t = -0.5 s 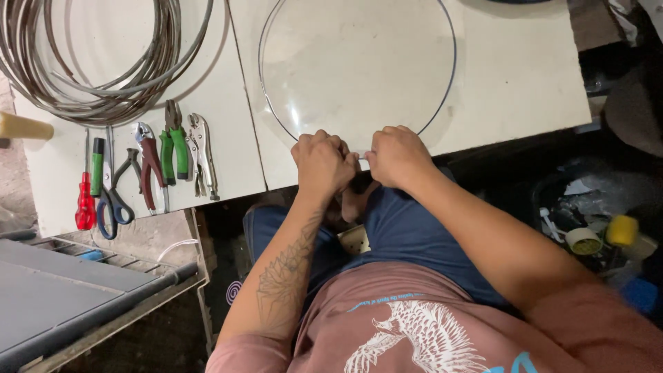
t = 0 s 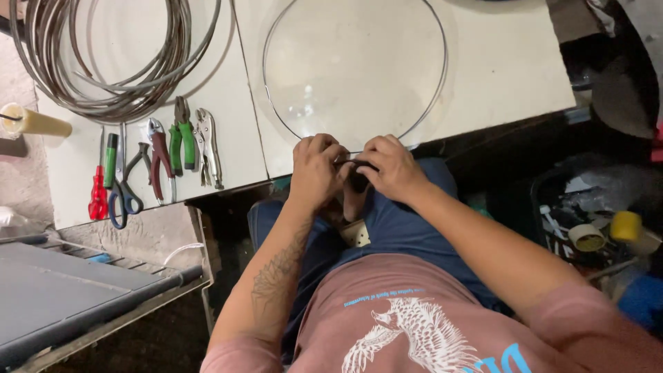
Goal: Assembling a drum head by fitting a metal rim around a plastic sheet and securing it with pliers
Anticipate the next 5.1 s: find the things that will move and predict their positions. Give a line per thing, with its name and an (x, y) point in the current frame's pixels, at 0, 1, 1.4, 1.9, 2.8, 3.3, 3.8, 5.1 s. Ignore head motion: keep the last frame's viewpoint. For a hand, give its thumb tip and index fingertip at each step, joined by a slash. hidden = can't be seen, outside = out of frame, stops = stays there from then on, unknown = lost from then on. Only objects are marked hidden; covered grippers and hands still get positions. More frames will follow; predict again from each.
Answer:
metal hoop with clear plastic sheet: (354, 64) (350, 59) (362, 60) (363, 56) stops
left hand: (348, 167)/(344, 158) (345, 148)/(341, 149) (350, 162)/(347, 152) (356, 148)/(344, 151) (356, 153)/(347, 150) (355, 144)/(341, 147) (342, 147)/(337, 146) (347, 147)/(338, 145)
right hand: (358, 168)/(361, 158) (360, 150)/(368, 151) (371, 163)/(372, 151) (371, 149)/(382, 148) (369, 159)/(372, 150) (366, 145)/(376, 146) (365, 162)/(367, 151) (366, 157)/(369, 147)

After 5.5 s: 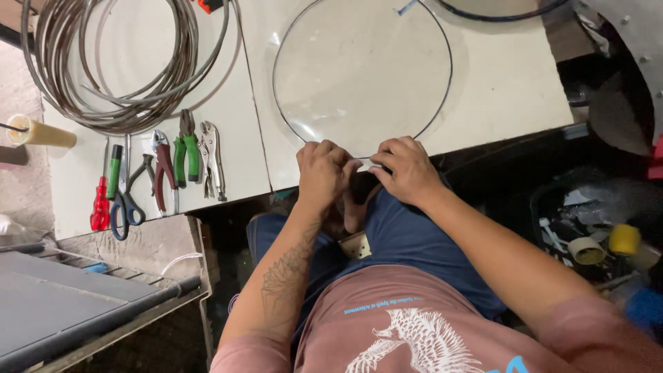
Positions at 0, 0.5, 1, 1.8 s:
right hand: (371, 168)/(373, 161) (366, 154)/(376, 155) (367, 172)/(366, 163) (366, 156)/(377, 156)

